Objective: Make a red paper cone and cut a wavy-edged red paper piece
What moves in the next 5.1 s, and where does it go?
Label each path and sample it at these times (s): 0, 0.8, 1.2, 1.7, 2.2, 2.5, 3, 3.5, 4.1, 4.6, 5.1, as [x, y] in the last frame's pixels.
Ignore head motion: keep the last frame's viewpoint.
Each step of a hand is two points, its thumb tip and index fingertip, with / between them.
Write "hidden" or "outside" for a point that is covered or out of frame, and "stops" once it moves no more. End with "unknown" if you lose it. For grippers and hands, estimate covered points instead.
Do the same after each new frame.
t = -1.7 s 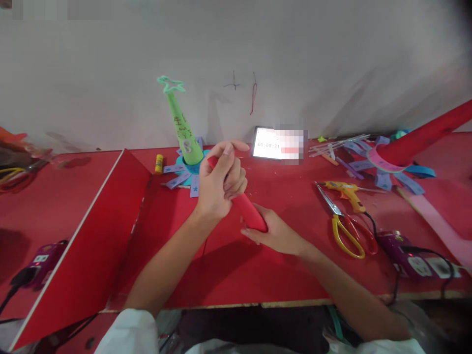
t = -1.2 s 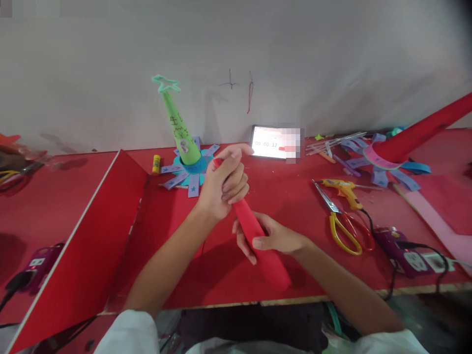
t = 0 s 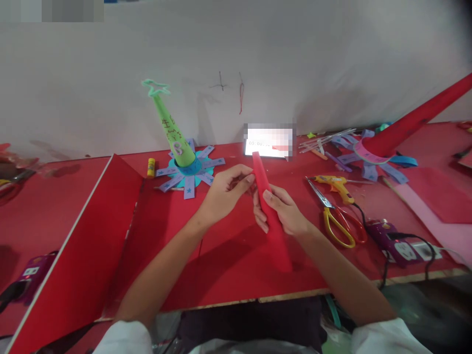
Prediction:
red paper cone: [271, 214] [271, 217] [248, 211] [247, 221] [267, 230] [273, 212] [272, 204] [260, 204] [259, 205] [260, 207] [259, 210]
left hand: [259, 174]/[256, 186] [264, 176]/[256, 173] [251, 172]/[242, 150] [259, 174]/[260, 174] [239, 153]/[245, 162] [238, 218]/[231, 230] [227, 231]/[247, 225] [223, 225]/[230, 232] [226, 226]/[234, 230] [225, 229]/[234, 234] [224, 232]/[235, 242]
right hand: [262, 190]/[257, 204] [267, 187]/[258, 197] [250, 167]/[239, 188] [254, 164]/[243, 195] [277, 165]/[269, 183] [309, 173]/[302, 178] [317, 178]/[307, 181] [304, 179]/[293, 183] [303, 176]/[292, 183] [300, 177]/[291, 183] [299, 178]/[291, 183]

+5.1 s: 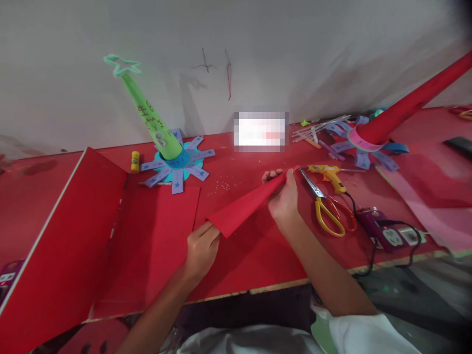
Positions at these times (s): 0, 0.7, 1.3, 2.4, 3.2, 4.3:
left hand: [213, 228]/[224, 238] [218, 236]/[227, 242] [218, 239]/[223, 226] [218, 228]/[228, 220] [217, 216]/[213, 233] [214, 213]/[210, 217]
right hand: [290, 168]/[282, 174] [289, 168]/[281, 172] [287, 165]/[280, 173] [291, 163]/[283, 170] [304, 160]/[294, 168] [307, 156]/[298, 166]

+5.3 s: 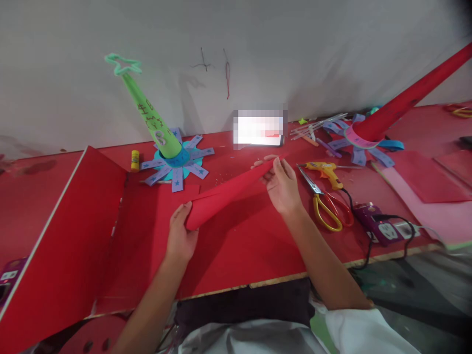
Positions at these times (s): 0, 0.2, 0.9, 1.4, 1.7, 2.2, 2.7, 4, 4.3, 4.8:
red paper cone: [229, 192] [229, 192] [238, 186] [238, 190] [242, 217] [247, 238] [255, 243] [243, 238] [244, 233] [245, 232]
left hand: [193, 202]/[188, 208] [192, 203]/[189, 209] [200, 205]/[202, 207] [187, 201]/[192, 211] [163, 191]/[168, 198] [237, 177]/[239, 175] [251, 170]/[250, 177] [246, 171]/[245, 176] [241, 166]/[239, 170] [242, 168]/[238, 178]
right hand: [277, 158]/[269, 161] [275, 159]/[267, 162] [290, 154]/[283, 158] [292, 153]/[282, 154] [269, 160]/[260, 160] [251, 172]/[239, 168] [253, 174]/[244, 167] [241, 182]/[240, 165] [235, 186]/[238, 159] [234, 186]/[238, 160]

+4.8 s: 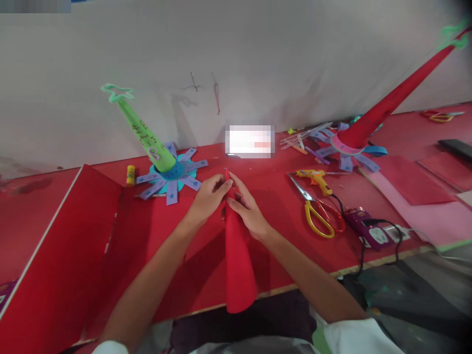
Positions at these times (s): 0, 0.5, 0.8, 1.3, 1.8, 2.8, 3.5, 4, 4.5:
red paper cone: [237, 244] [236, 243] [235, 243] [224, 217] [220, 212] [205, 182] [226, 218] [223, 218] [186, 179]
left hand: [232, 181]/[229, 190] [231, 182]/[222, 193] [232, 183]/[223, 194] [204, 159]/[204, 170] [204, 158]/[201, 171] [164, 144]/[163, 156] [204, 162]/[204, 171] [216, 168]/[214, 178] [127, 140]/[135, 153]
right hand: [225, 198]/[229, 172] [224, 199]/[228, 171] [224, 199]/[228, 171] [214, 219]/[216, 178] [213, 222]/[212, 181] [252, 182]/[245, 181] [241, 224]/[214, 206] [214, 239]/[212, 207] [266, 183]/[263, 192]

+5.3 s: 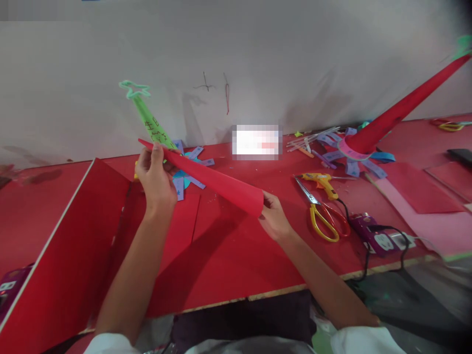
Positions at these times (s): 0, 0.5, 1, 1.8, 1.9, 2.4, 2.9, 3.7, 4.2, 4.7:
red paper cone: [206, 177] [205, 176] [205, 178] [215, 186] [216, 186] [215, 186] [215, 186] [217, 187] [218, 187] [204, 181]
left hand: [161, 139]/[162, 154] [157, 138]/[160, 150] [154, 138]/[157, 151] [167, 141]/[171, 153] [168, 141]/[173, 154] [169, 142]/[173, 152] [167, 143]/[173, 153] [170, 141]/[173, 152] [170, 141]/[174, 151] [152, 138]/[159, 148]
right hand: [245, 202]/[244, 194] [243, 207]/[242, 192] [247, 207]/[242, 199] [245, 220]/[242, 209] [245, 220]/[242, 210] [240, 221]/[233, 210] [241, 221]/[231, 210] [243, 222]/[234, 211] [240, 223]/[235, 211] [251, 213]/[246, 205]

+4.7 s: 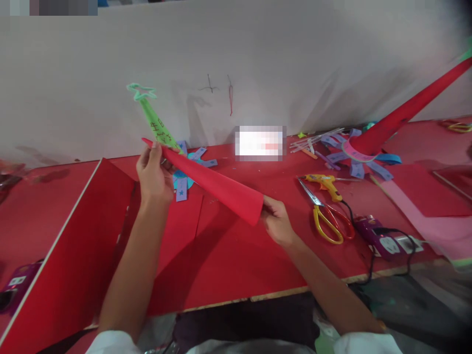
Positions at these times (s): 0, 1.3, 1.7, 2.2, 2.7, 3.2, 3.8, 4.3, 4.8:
red paper cone: [208, 181] [227, 221] [232, 231] [230, 216] [221, 199] [234, 207] [235, 212] [240, 214] [239, 217]
left hand: [157, 139]/[164, 149] [224, 163]/[218, 173] [236, 172]/[232, 184] [215, 158]/[212, 170] [200, 155]/[198, 166] [234, 158]/[229, 167] [236, 168]/[232, 175] [242, 162]/[240, 171] [251, 164]/[245, 175]
right hand: [254, 214]/[249, 206] [232, 207]/[223, 195] [229, 193]/[221, 199] [247, 195]/[240, 195] [317, 218]/[319, 216] [250, 223]/[235, 212] [235, 232]/[221, 216] [244, 181]/[243, 182] [239, 187]/[235, 174]

